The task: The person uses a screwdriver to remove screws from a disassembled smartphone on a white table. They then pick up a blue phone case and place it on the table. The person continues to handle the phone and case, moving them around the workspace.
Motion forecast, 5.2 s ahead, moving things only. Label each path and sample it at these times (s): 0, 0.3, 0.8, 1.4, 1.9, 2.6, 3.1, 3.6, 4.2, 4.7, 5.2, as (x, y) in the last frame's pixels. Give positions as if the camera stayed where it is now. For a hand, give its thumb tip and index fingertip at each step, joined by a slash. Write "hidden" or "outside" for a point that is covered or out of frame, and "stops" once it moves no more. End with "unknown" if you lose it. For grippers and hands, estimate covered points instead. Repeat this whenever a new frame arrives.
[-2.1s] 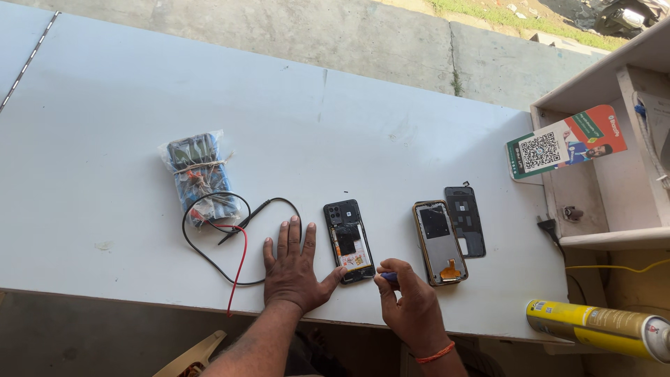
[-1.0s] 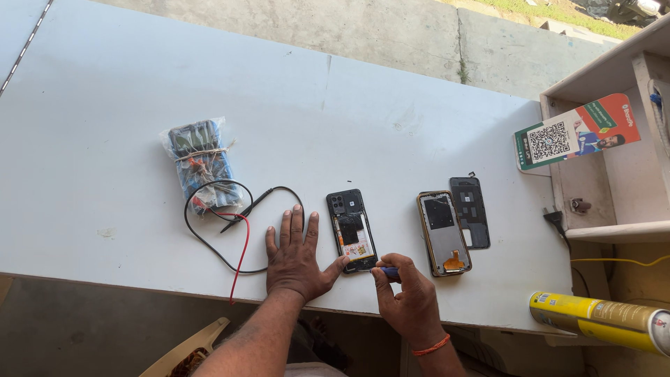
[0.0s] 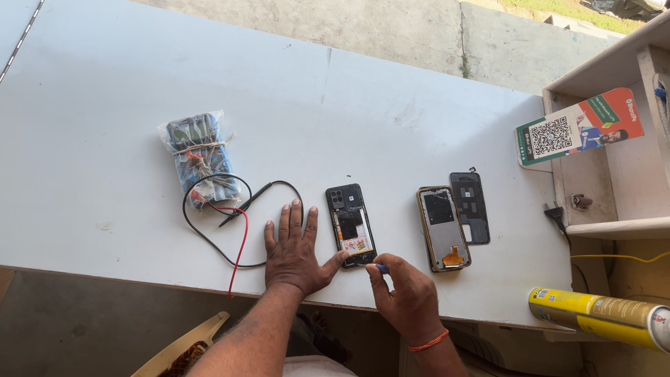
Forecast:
small blue-handled screwdriver: (378, 268) (373, 264) (369, 265) (371, 263) (376, 262) (371, 269) (398, 260) (399, 262) (394, 259) (405, 257) (397, 261)
right hand: (370, 267)/(382, 258) (365, 264)/(374, 254) (357, 266)/(364, 256) (361, 267)/(369, 250) (360, 265)/(373, 250) (357, 267)/(366, 256) (383, 262)/(396, 248) (389, 263)/(400, 249) (381, 260)/(392, 246) (386, 254)/(401, 246) (380, 257)/(393, 249)

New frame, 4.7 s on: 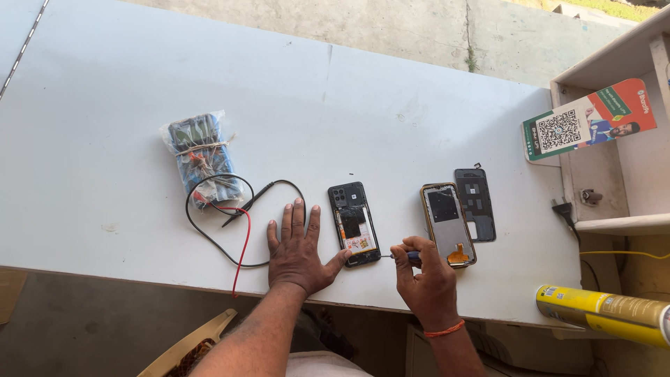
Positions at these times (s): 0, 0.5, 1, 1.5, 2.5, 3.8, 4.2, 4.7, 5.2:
small blue-handled screwdriver: (409, 256) (401, 259) (391, 256) (391, 258) (391, 206) (383, 199) (376, 200) (374, 197) (371, 197)
left hand: (347, 254)/(314, 208) (348, 253)/(314, 208) (348, 253)/(314, 208) (348, 253)/(314, 207) (349, 254)/(315, 208) (346, 256)/(313, 210) (345, 256)/(311, 210) (345, 254)/(310, 208) (352, 283)/(344, 231)
right hand: (390, 252)/(405, 244) (384, 255)/(397, 247) (374, 257)/(388, 244) (373, 258)/(390, 244) (377, 206)/(391, 191) (368, 198)/(377, 184) stops

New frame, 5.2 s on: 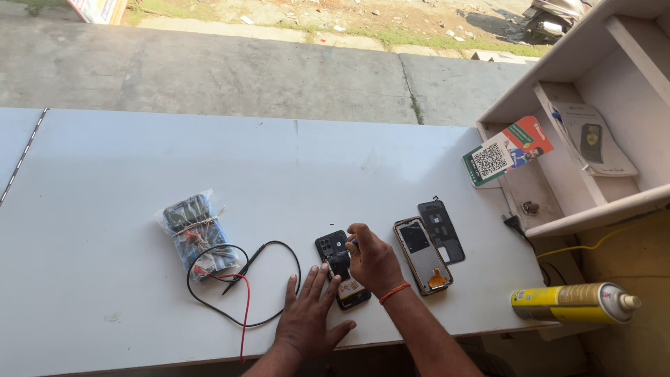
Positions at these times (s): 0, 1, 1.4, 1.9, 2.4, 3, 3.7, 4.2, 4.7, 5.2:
small blue-handled screwdriver: (353, 240) (354, 233) (352, 237) (352, 235) (350, 234) (348, 232) (338, 238) (333, 240) stops
left hand: (351, 324)/(335, 276) (356, 303)/(334, 269) stops
right hand: (350, 243)/(354, 230) (350, 238)/(351, 223) (347, 240)/(349, 225) (341, 240)/(349, 224) (335, 247)/(335, 237) (336, 238)/(343, 226) (327, 244)/(333, 231) (327, 248)/(328, 233) (324, 245)/(323, 228) (324, 247)/(323, 229)

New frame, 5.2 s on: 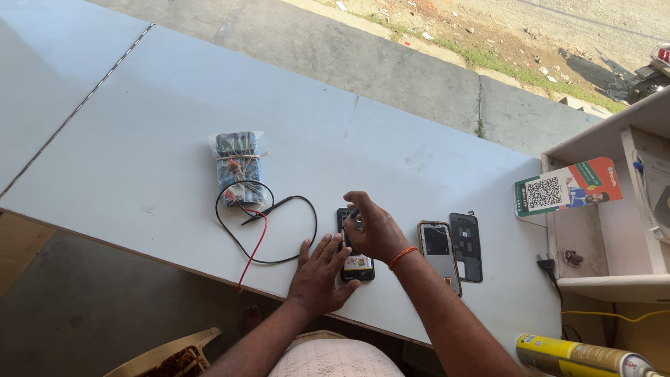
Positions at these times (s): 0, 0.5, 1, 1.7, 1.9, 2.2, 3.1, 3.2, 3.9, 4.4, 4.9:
small blue-handled screwdriver: (353, 215) (354, 215) (349, 213) (360, 213) (378, 203) (368, 208) (362, 200) (361, 199) (348, 205) stops
right hand: (344, 221)/(348, 203) (343, 220)/(347, 202) (340, 220)/(346, 205) (350, 214)/(361, 202) (363, 207)/(374, 195) (356, 208)/(364, 195) (353, 201)/(357, 189) (352, 202)/(355, 189) (352, 207)/(346, 201) (337, 202)/(341, 192) (337, 206)/(341, 195)

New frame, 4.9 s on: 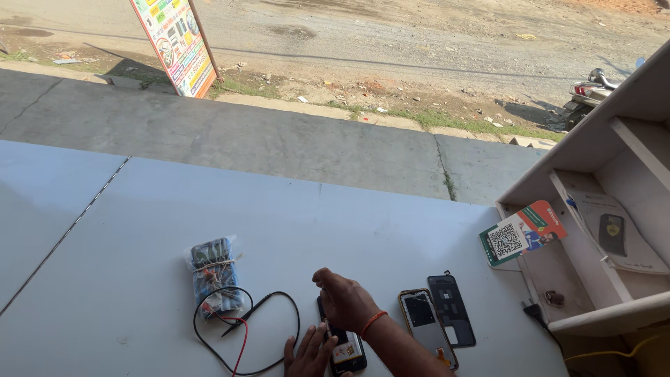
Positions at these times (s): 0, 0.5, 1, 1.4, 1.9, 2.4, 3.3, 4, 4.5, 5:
small blue-handled screwdriver: (327, 285) (324, 285) (329, 283) (332, 282) (342, 282) (353, 283) (339, 280) stops
left hand: (360, 360)/(341, 320) (349, 366)/(337, 327) (345, 370)/(335, 329) (344, 373)/(335, 332) (345, 368)/(336, 336) (346, 368)/(337, 337) (345, 369)/(336, 336) (345, 369)/(336, 337) (344, 369)/(335, 337) outside/(333, 332)
right hand: (319, 290)/(321, 278) (316, 288)/(323, 279) (321, 289)/(326, 277) (324, 287)/(327, 272) (338, 285)/(342, 274) (345, 287)/(348, 274) (336, 286)/(338, 275) (334, 286)/(340, 271) (330, 285)/(334, 273) (337, 285)/(341, 271)

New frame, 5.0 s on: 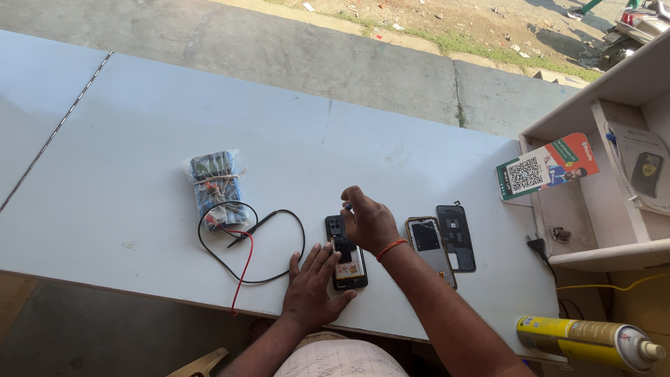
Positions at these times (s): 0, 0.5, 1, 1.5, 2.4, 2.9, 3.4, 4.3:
small blue-handled screwdriver: (347, 206) (345, 206) (347, 210) (348, 214) (391, 239) (386, 254) (390, 261) (390, 261)
gold-rimmed phone case with rainbow back: (430, 254) (430, 254) (430, 254) (430, 254) (430, 254) (430, 254) (426, 254) (367, 264)
left hand: (351, 293)/(336, 252) (349, 292)/(332, 249) (349, 292)/(334, 252) (347, 291)/(334, 252) (349, 291)/(336, 255) (344, 293)/(333, 256) (343, 293)/(331, 257) (356, 279)/(350, 252)
right hand: (343, 209)/(347, 197) (342, 209)/(346, 199) (342, 214)/(343, 202) (344, 215)/(347, 207) (385, 239)/(396, 242) (393, 260)/(407, 249) (414, 285)/(428, 255) (383, 286)/(369, 271)

